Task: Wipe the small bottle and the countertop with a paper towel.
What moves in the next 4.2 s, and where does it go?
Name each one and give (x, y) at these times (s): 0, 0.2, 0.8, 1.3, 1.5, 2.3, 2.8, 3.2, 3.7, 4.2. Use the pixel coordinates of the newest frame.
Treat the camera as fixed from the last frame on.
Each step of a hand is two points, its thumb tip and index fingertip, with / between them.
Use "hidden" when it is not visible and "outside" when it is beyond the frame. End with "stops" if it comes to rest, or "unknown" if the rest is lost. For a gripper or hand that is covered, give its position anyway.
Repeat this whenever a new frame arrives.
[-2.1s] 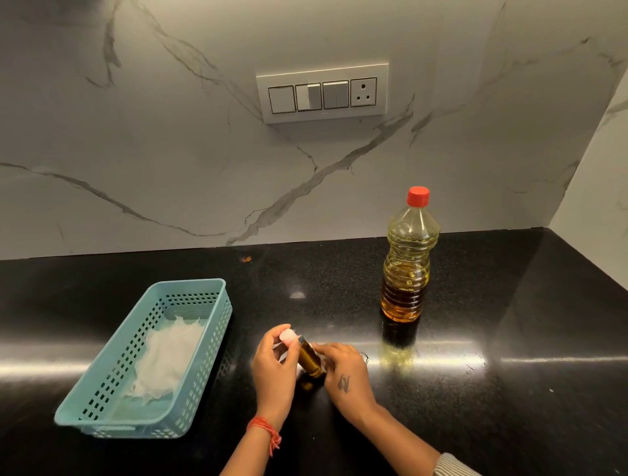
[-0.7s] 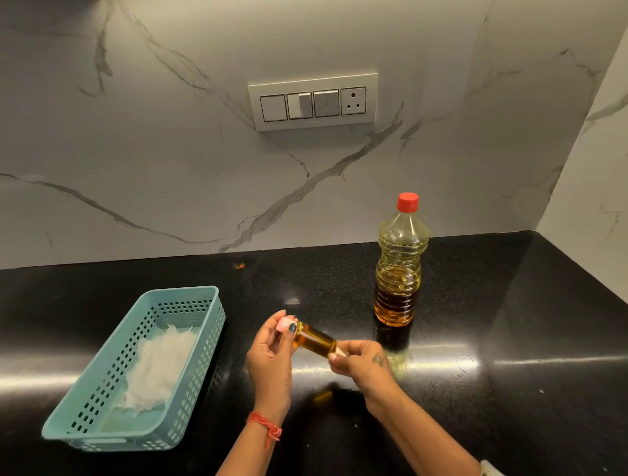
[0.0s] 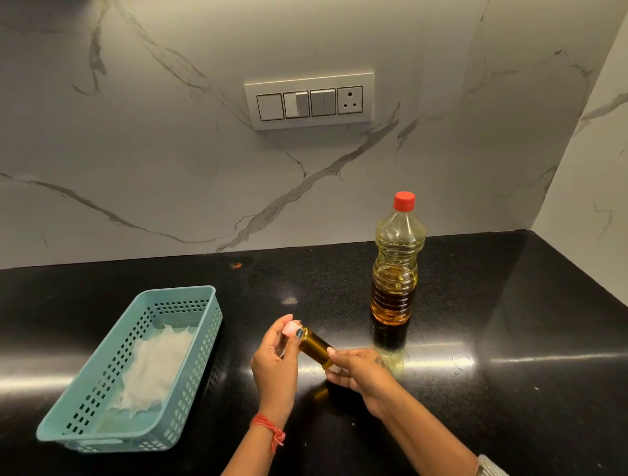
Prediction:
small oil bottle with pink cap: (312, 344) (311, 341) (326, 345) (324, 355) (324, 352) (323, 341) (333, 301) (334, 295) stops
small folded white paper towel: (336, 368) (345, 350) (359, 348) (340, 340) (336, 336) (299, 336) (305, 331) (313, 333) (335, 356) (355, 334)
left hand: (299, 333)/(294, 314) (302, 331)/(297, 311) (331, 336)/(326, 312) (347, 345)/(345, 324) (337, 336)/(343, 320) (297, 336)/(298, 329) (301, 330)/(302, 328) (309, 332)/(309, 333) (320, 344)/(333, 342) (331, 364)/(311, 327)
right hand: (326, 352)/(323, 359) (343, 344)/(338, 347) (363, 337)/(353, 340) (344, 351)/(338, 336) (341, 339)/(336, 330) (314, 352)/(321, 331) (326, 310)/(334, 295) (330, 309)/(343, 288) (339, 361)/(333, 350) (356, 335)/(354, 337)

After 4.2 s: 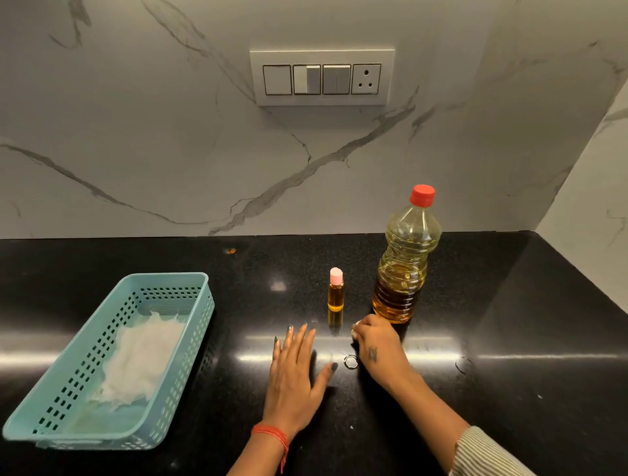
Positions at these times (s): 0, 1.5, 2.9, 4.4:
small folded white paper towel: (355, 332) (334, 348) (354, 369) (334, 328)
left hand: (332, 365)/(311, 323) (314, 359)/(314, 329) stops
right hand: (357, 333)/(354, 334) (345, 360)/(328, 345) (370, 382)/(350, 375) (341, 337)/(326, 326)

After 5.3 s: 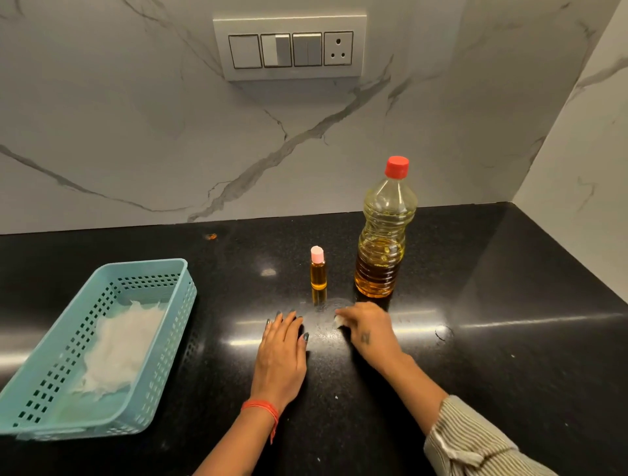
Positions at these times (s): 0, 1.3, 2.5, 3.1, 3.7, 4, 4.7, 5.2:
small folded white paper towel: (339, 320) (341, 326) (397, 323) (386, 320) (390, 350) (402, 323) (436, 348) (437, 349)
left hand: (302, 331)/(300, 307) (305, 332)/(302, 311) (317, 329)/(310, 307) stops
right hand: (347, 321)/(334, 308) (345, 330)/(337, 321) (404, 329)/(398, 323) (389, 321)/(385, 316) (398, 353)/(388, 346) (404, 323)/(398, 318) (445, 369)/(432, 360) (434, 362)/(432, 358)

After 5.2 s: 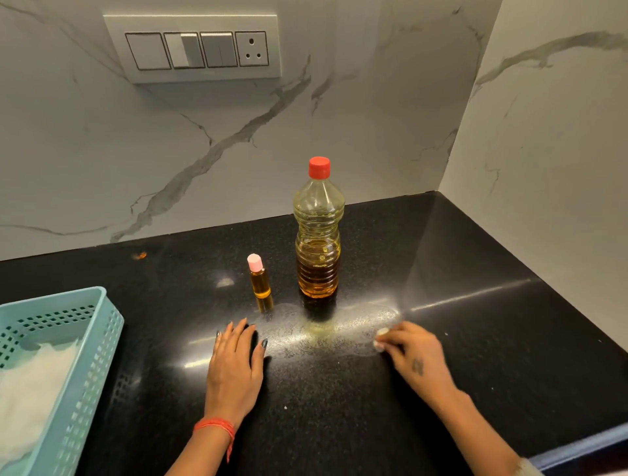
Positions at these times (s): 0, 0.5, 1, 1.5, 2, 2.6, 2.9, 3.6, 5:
small folded white paper towel: (380, 340) (390, 333) (396, 341) (379, 335) (383, 317) (380, 310) (369, 342) (339, 350) (270, 363)
right hand: (378, 352)/(376, 349) (390, 338)/(387, 334) (393, 342)/(393, 342) (389, 332)/(382, 331) (390, 320)/(383, 317) (387, 315)/(380, 311) (374, 353)/(364, 345) (343, 355)/(336, 349) (278, 394)/(271, 382)

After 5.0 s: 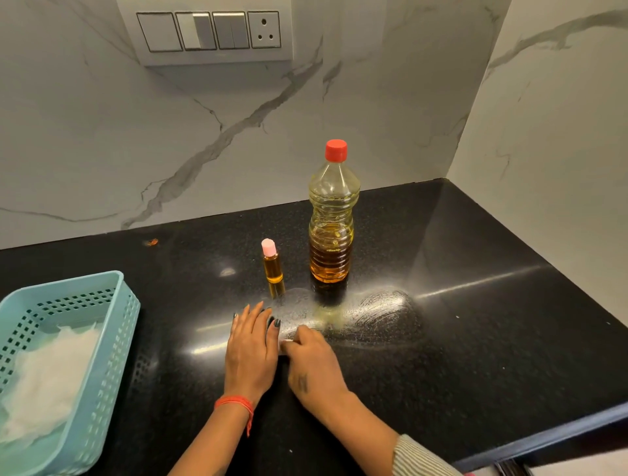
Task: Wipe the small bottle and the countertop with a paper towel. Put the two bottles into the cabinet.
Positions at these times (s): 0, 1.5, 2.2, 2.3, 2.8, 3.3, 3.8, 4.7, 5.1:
small folded white paper towel: (286, 344) (383, 356) (502, 389) (532, 412) outside hidden hidden hidden hidden
left hand: (274, 322)/(270, 307) (269, 324)/(271, 309) (394, 342)/(390, 320) (451, 355)/(448, 332) outside outside outside outside outside
right hand: (294, 374)/(287, 363) (388, 360)/(386, 351) (506, 386)/(498, 376) (536, 414)/(530, 398) outside outside outside outside outside

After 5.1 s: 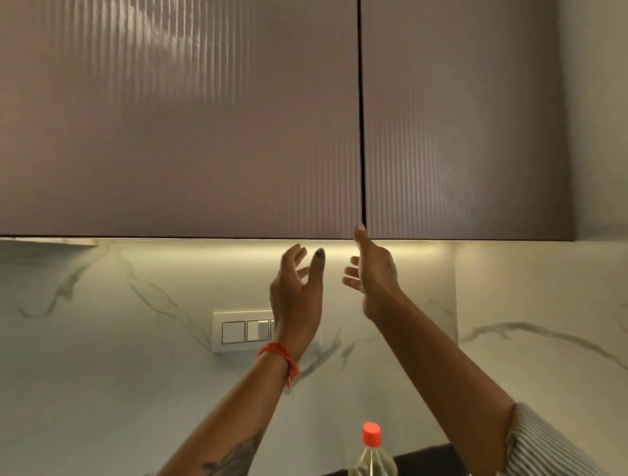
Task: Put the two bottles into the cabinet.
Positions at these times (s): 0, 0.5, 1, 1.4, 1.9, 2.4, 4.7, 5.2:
brown ribbed cabinet door: (177, 113) (181, 128) (191, 182) (186, 177) (102, 110) outside outside outside
left hand: (321, 251)/(304, 240) (304, 229)/(300, 231) (314, 218)/(321, 222) (285, 207)/(317, 220) (36, 141)/(96, 142) unknown
right hand: (360, 228)/(354, 250) (349, 221)/(340, 232) (387, 207)/(368, 223) (406, 178)/(416, 220) unknown

